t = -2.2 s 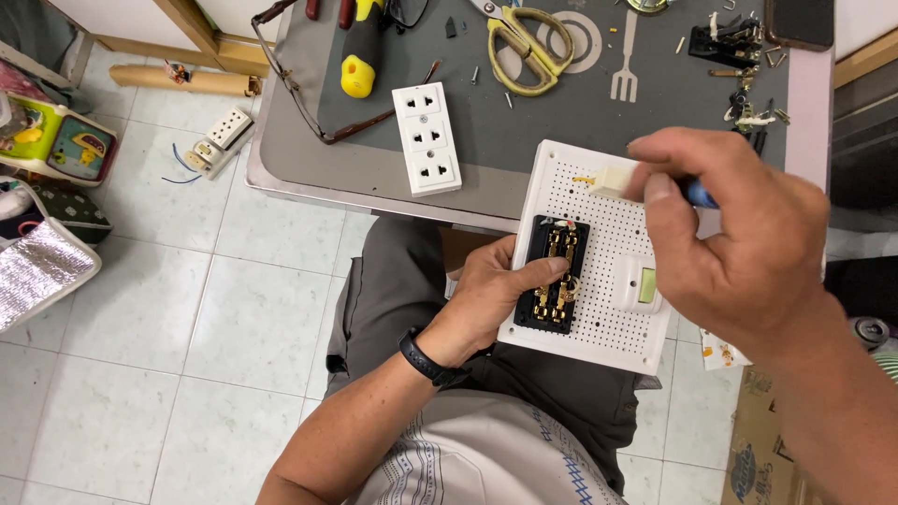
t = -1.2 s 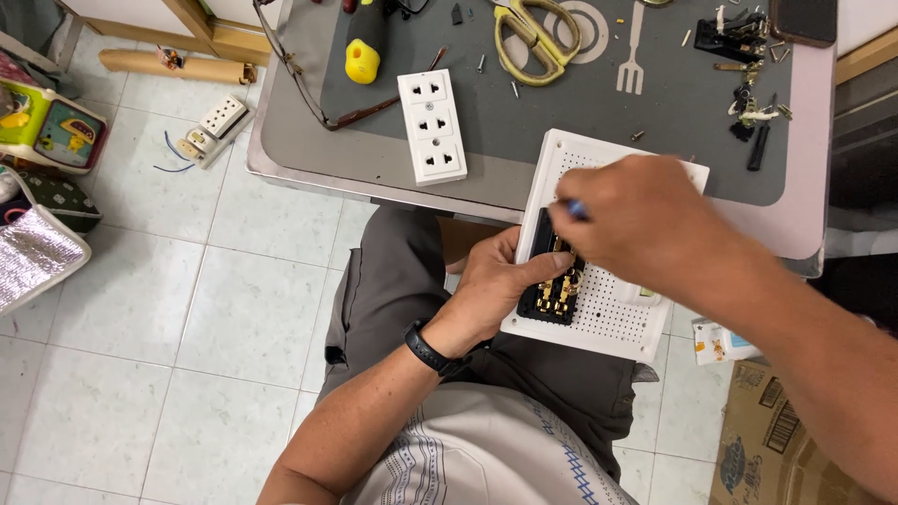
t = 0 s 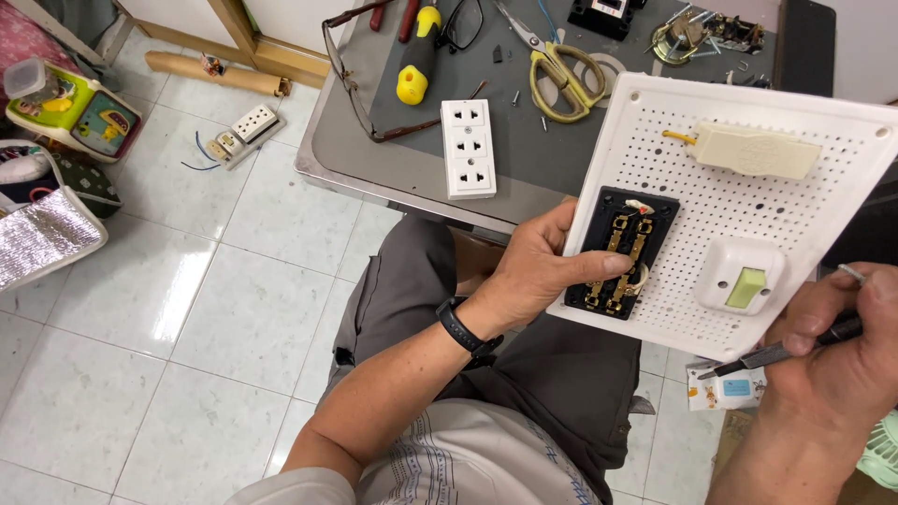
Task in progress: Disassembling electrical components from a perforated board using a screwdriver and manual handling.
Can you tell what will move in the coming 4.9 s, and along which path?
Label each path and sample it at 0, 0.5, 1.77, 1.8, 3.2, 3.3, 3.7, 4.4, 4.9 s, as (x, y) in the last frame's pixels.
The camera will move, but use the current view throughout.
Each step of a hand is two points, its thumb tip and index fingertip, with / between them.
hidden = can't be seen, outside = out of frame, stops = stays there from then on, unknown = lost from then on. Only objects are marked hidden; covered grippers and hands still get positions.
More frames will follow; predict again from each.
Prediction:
white perforated board: (716, 222) (720, 222) (734, 224) (734, 225) (761, 242) (765, 237) (758, 235) stops
black screwdriver with blue cap: (786, 348) (783, 351) (774, 337) (775, 337) (802, 365) (800, 361) (796, 357) (797, 357) (812, 364)
black socket base with brass contacts: (620, 254) (625, 254) (651, 254) (651, 254) (656, 272) (658, 267) (656, 259) stops
small silver screw: (852, 272) (860, 275) (868, 281) (868, 282) outside outside outside outside outside
left hand: (622, 265)/(619, 228) (625, 267)/(624, 224) (659, 264)/(650, 237) (659, 264)/(649, 239) (646, 287)/(657, 244) (650, 278)/(660, 241) (649, 267)/(644, 254) (643, 268)/(646, 255) (638, 256)/(652, 237)
right hand: (881, 280)/(843, 284) (886, 282)/(854, 288) (879, 287)/(844, 289) (881, 287)/(846, 289) outside/(888, 327) outside/(886, 320) outside/(880, 314) outside/(894, 312) outside

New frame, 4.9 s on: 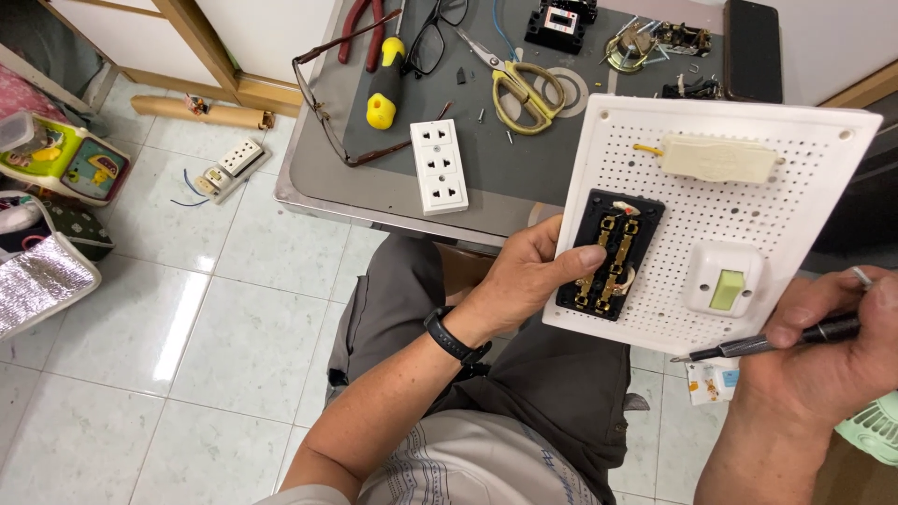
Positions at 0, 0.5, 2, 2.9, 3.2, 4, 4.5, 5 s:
white perforated board: (702, 227) (697, 227) (736, 217) (719, 217) (714, 217) (709, 218) (697, 218) (701, 220)
black screwdriver with blue cap: (769, 341) (766, 330) (751, 310) (744, 308) (743, 305) stops
black socket base with brass contacts: (610, 255) (601, 274) (654, 244) (638, 236) (631, 233) (627, 242) stops
small silver screw: (862, 275) (847, 252) (838, 252) (825, 250) (822, 248) (815, 243) stops
left hand: (596, 252)/(612, 234) (593, 283)/(599, 209) (625, 282)/(627, 221) (656, 276)/(595, 237) (644, 271)/(592, 228) (622, 237)/(581, 236) (627, 231)/(601, 199) (609, 212)/(578, 238)
right hand: (885, 291)/(845, 289) (865, 258)/(834, 264) (851, 261)/(821, 261) (837, 258)/(810, 262) (832, 254)/(806, 259) (826, 252)/(801, 257) (815, 245)/(792, 255) (820, 246)/(796, 255)

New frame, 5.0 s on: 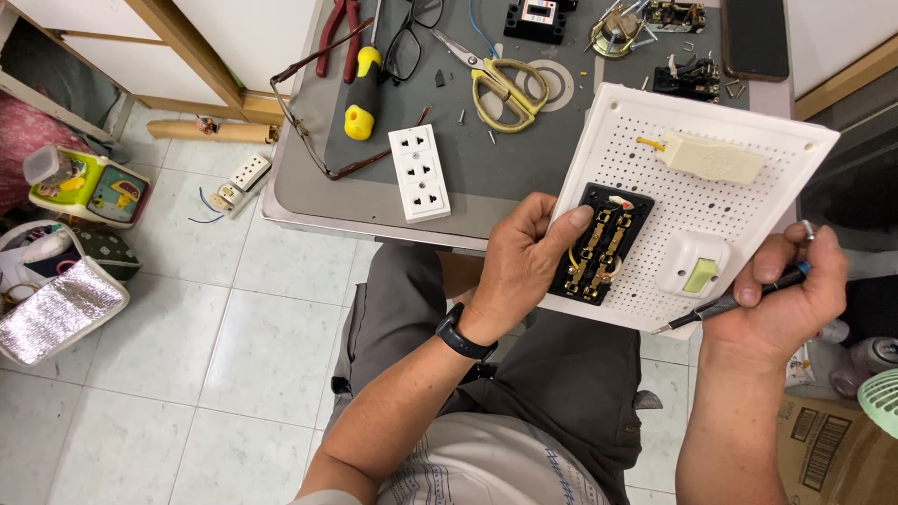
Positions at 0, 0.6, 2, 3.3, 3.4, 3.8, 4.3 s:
white perforated board: (683, 213) (678, 218) (673, 87) (622, 176) (624, 169) (608, 174) (591, 170)
black screwdriver with blue cap: (734, 300) (731, 305) (808, 174) (729, 227) (652, 201) (590, 164) (562, 147)
black socket base with brass contacts: (600, 244) (599, 246) (585, 137) (562, 213) (560, 214) (549, 210) (540, 211)
small silver screw: (808, 229) (803, 234) outside (682, 187) (585, 175) (555, 162) hidden
left hand: (580, 212)/(553, 240) (575, 214)/(548, 245) (540, 98)/(520, 163) (539, 185)/(509, 222) (538, 185)/(507, 222) (532, 178)/(504, 218) (523, 176)/(491, 217)
right hand: (820, 234)/(794, 244) (818, 241)/(786, 249) outside/(891, 49) (656, 177)/(668, 174) (599, 178)/(604, 177) (569, 157)/(569, 156) (539, 158)/(555, 156)

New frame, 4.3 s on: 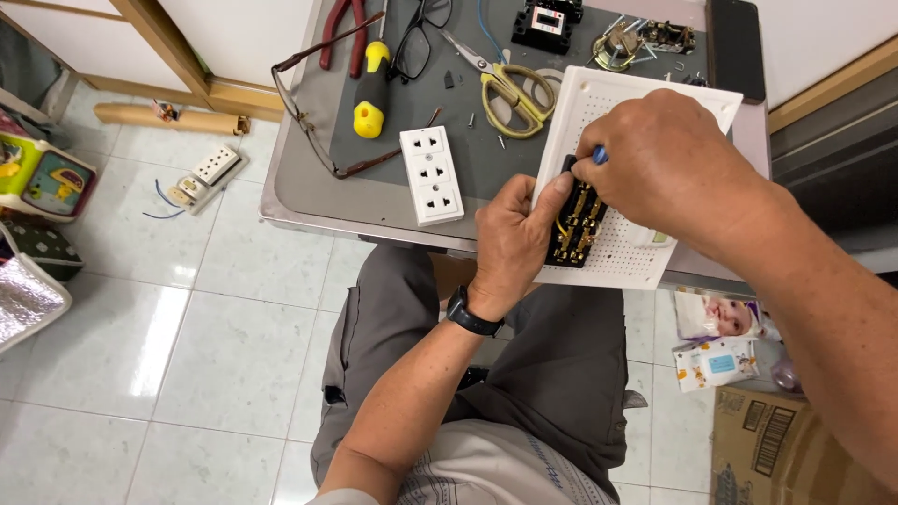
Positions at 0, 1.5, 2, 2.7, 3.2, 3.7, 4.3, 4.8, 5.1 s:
white perforated board: (629, 180) (615, 193) (613, 192) (608, 193) (607, 199) stops
black screwdriver with blue cap: (598, 156) (706, 139) (655, 115) (645, 122) (634, 126) (614, 115) (612, 123) (617, 113) (625, 118)
black socket base with brass contacts: (577, 217) (580, 198) stops
left hand: (563, 183)/(526, 222) (569, 154)/(532, 200) (569, 151)/(532, 197) (569, 150)/(533, 196) (568, 151)/(540, 197) (552, 162)/(526, 193) (601, 226)/(569, 176) (616, 230)/(591, 190) (615, 230)/(589, 190)
right hand: (576, 166)/(588, 164) (751, 72)/(727, 83) (708, 41)/(681, 50) (684, 61)/(661, 66) (633, 111)/(656, 105) (611, 102)/(633, 93) (607, 88)/(656, 90) (606, 94)/(606, 73) (613, 90)/(640, 104)

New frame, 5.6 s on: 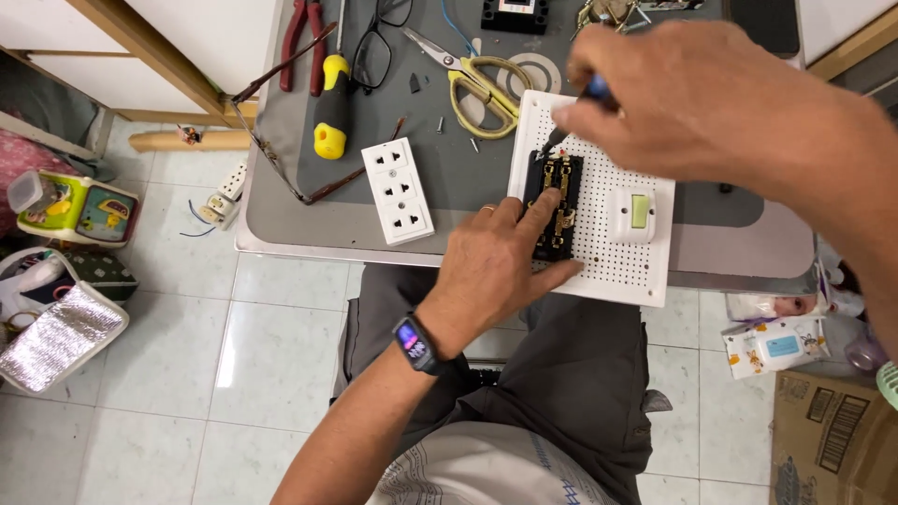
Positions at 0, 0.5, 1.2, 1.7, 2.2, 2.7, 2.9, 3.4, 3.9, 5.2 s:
white perforated board: (592, 199) (592, 199) (592, 199) (592, 199) (592, 199) (614, 166) (629, 137) (700, 127) (742, 121) (723, 110)
black screwdriver with blue cap: (575, 118) (558, 92) (571, 112) (730, 90) (773, 219) (678, 233) (710, 216) hidden hidden (723, 269)
black socket base with brass contacts: (554, 205) (554, 205) (554, 205) (554, 205) (554, 205) (581, 175) (626, 149) hidden hidden (786, 115)
small silver screw: (539, 157) (542, 152) (547, 145) (558, 143) hidden hidden hidden hidden hidden hidden
left hand: (575, 266)/(552, 190) (569, 262)/(551, 192) (573, 255)/(555, 180) (571, 255)/(556, 181) (576, 262)/(545, 198) (554, 267)/(532, 223) (597, 271)/(578, 217) (748, 252)/(738, 203) (824, 260)/(815, 236) (485, 218)/(500, 227)
right hand: (564, 112)/(593, 92) (536, 99)/(558, 96) (565, 104)/(576, 88) (789, 90)/(804, 102) (826, 257)/(794, 254) (688, 278)/(690, 265) (718, 266)/(722, 251) (748, 253)/(751, 245) (760, 232)/(737, 232) (703, 237)/(720, 232)

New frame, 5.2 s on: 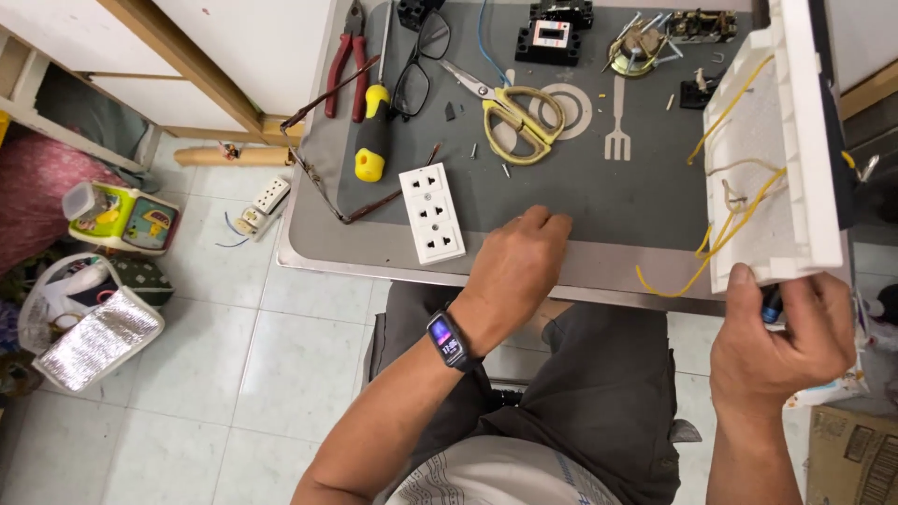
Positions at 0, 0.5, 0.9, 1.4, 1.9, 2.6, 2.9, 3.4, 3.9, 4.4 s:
white perforated board: (772, 147) (681, 177) (647, 193) (658, 195) stops
black screwdriver with blue cap: (772, 304) (755, 248) (659, 252) (663, 295) (662, 288) (676, 275) (684, 268) (778, 278) (746, 272) (720, 271)
black socket base with brass contacts: (839, 154) (692, 187) (609, 205) (617, 205) stops
small dark metal screw: hidden hidden hidden (583, 202) (596, 203) (602, 210) (606, 201) (658, 242) (649, 253) (642, 253)
left hand: (526, 245)/(543, 255) (531, 207)/(545, 198) (521, 214)/(530, 203) (577, 196)/(577, 180) (591, 196)/(589, 179) (595, 198)/(595, 184) (588, 197)/(599, 188) (605, 273)/(625, 178) (596, 272)/(616, 170) (599, 274)/(616, 172)
right hand: (751, 270)/(769, 267) (713, 289)/(714, 278) (634, 287)/(647, 270) (676, 308)/(681, 295) (675, 300)/(678, 287) (685, 293)/(691, 279) (703, 288)/(706, 276) (784, 276)/(774, 266) (752, 260)/(741, 270) (730, 264)/(723, 274)

